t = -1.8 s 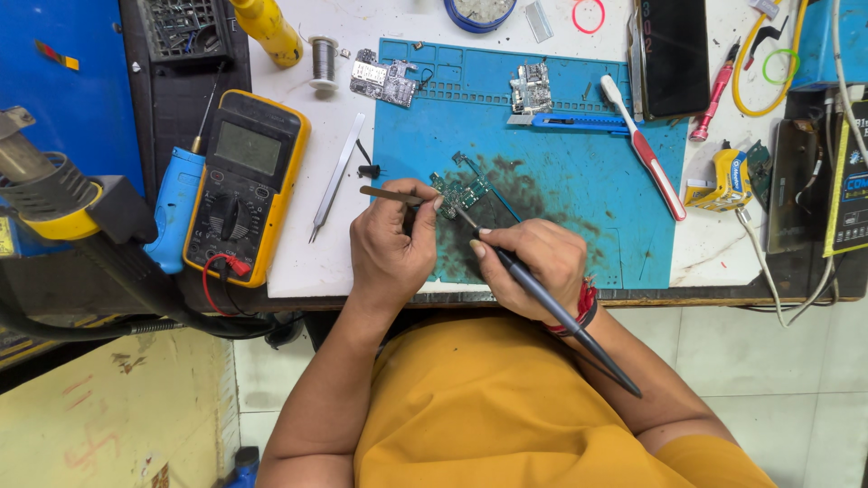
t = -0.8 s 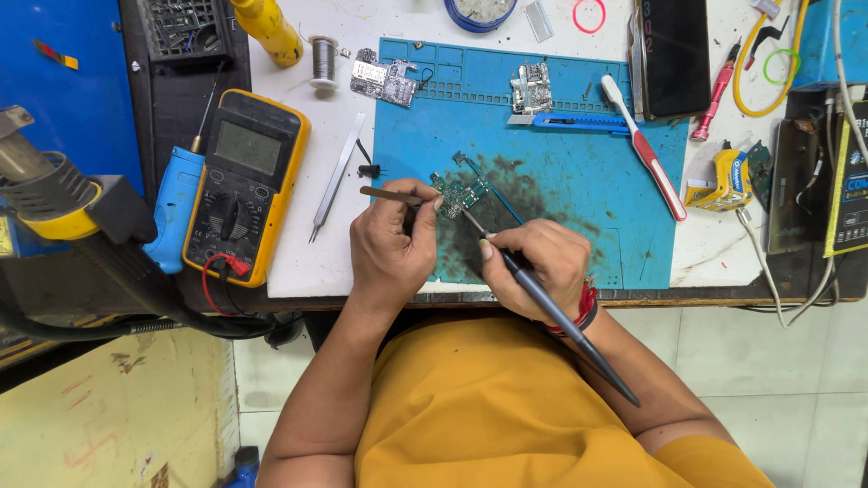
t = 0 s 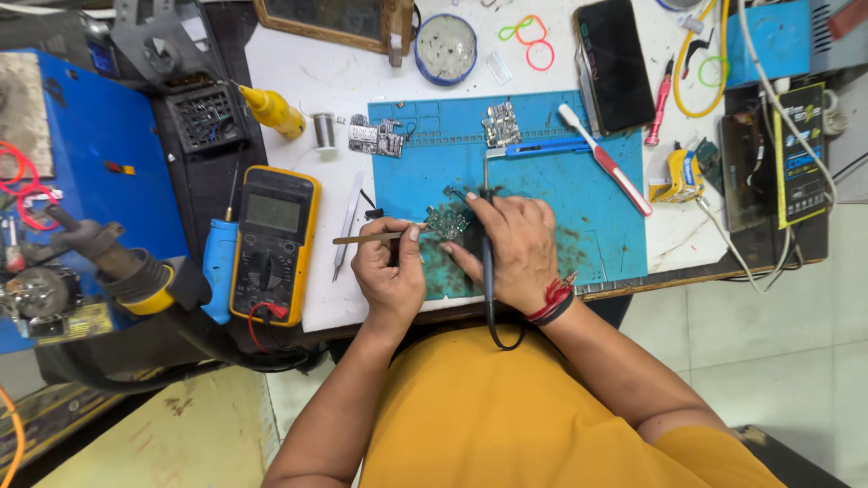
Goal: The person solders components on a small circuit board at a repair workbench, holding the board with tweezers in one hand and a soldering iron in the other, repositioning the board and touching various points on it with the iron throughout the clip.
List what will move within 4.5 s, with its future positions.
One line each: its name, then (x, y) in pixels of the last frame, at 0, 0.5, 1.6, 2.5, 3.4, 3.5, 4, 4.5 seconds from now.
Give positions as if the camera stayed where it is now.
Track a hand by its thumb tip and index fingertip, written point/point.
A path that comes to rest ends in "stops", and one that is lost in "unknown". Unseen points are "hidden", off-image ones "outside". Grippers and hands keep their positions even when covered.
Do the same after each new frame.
soldering iron with grey handle: (488, 251) (477, 227) (543, 194) (523, 240) stops
flat metal tweezers: (376, 237) (352, 216) (377, 196) (388, 207) stops
small green circuit board: (448, 221) (433, 211) (432, 203) (434, 211) stops
left hand: (414, 229)/(404, 225) (389, 206)/(379, 201) (414, 196)/(408, 192) (421, 207)/(411, 206) stops
right hand: (449, 246)/(470, 193) (448, 228)/(443, 178) (498, 185)/(495, 178) (480, 225)/(483, 224) stops

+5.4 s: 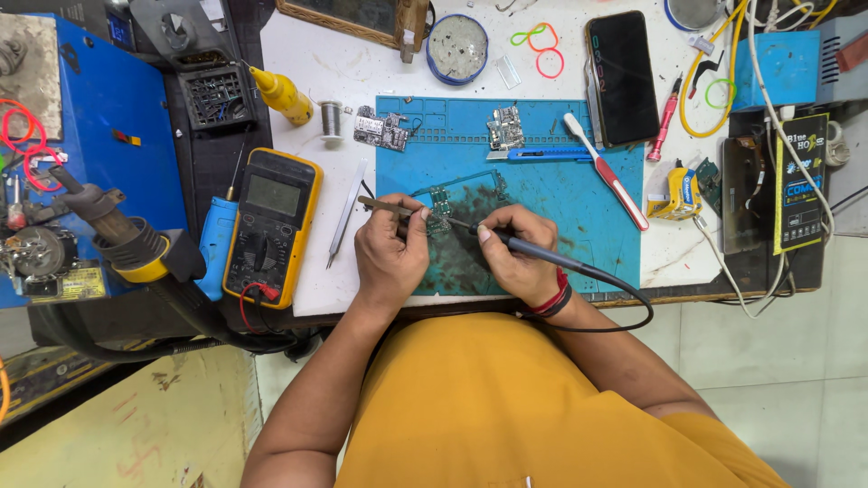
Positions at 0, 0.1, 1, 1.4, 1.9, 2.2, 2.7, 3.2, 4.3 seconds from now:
soldering iron with grey handle: (523, 247) (525, 247) (525, 247) (527, 243) (469, 234) (474, 226) (524, 230) (519, 262) (518, 263)
flat metal tweezers: (392, 207) (392, 208) (392, 207) (392, 205) (364, 203) (365, 201) (388, 204) stops
left hand: (424, 209)/(417, 207) (424, 209)/(417, 207) (425, 209)/(418, 209) (424, 207)/(418, 207) (401, 199)/(391, 193) (403, 197)/(391, 192) (425, 203)/(416, 201) stops
right hand: (484, 227)/(486, 227) (484, 227)/(488, 226) (486, 229)/(490, 228) (491, 222)/(489, 216) (452, 235)/(445, 180) (436, 219)/(463, 168) (481, 207)/(491, 188) (472, 235)/(475, 230) (469, 235)/(473, 231)

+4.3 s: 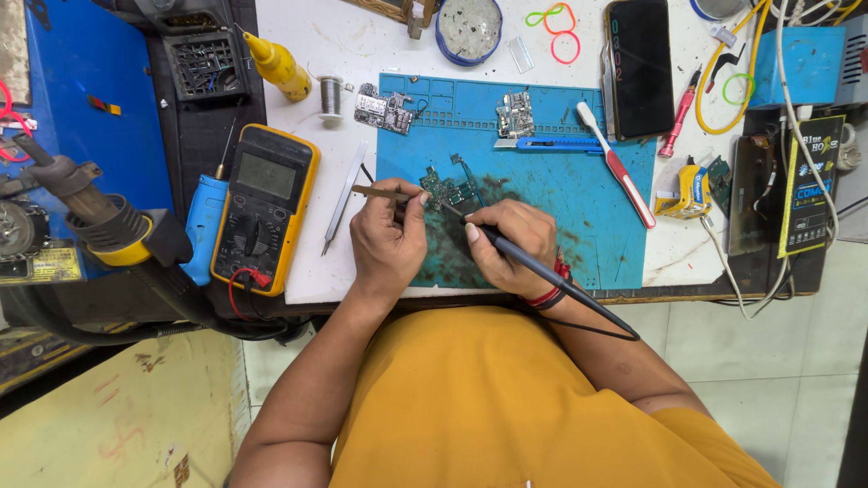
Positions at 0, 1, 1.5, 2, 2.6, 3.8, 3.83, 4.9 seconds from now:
right hand: (470, 225)/(474, 220) (472, 226)/(475, 219) (473, 224)/(477, 218) (471, 227)/(475, 223) (475, 229)/(476, 223) (475, 226)/(491, 210) (476, 224)/(489, 209) (471, 230)/(477, 227)

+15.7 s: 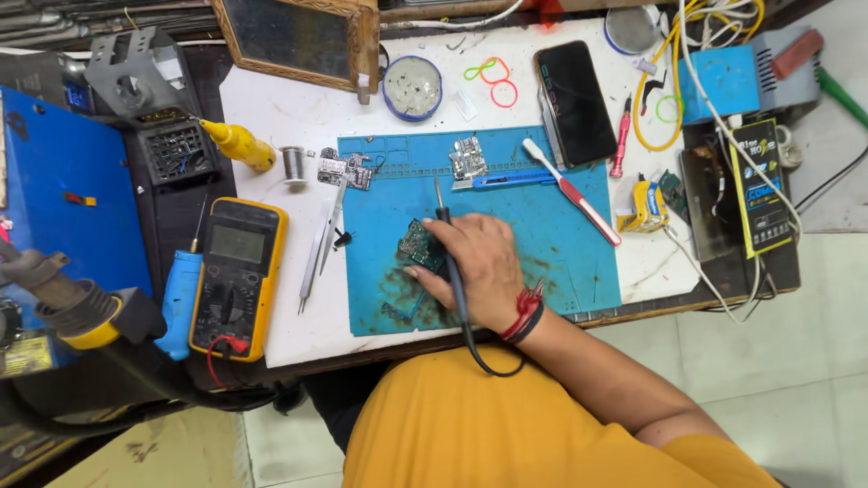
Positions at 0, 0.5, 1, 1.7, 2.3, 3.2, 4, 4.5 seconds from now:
soldering iron with grey handle: (454, 271) (476, 249) (494, 289) (497, 294) (498, 295) stops
right hand: (420, 269)/(430, 224) (438, 242)/(450, 191) (463, 268)/(467, 263) (462, 273)/(465, 270) (464, 273)/(465, 269) (473, 264)/(475, 261) (462, 270)/(466, 265) (461, 271)/(466, 265)

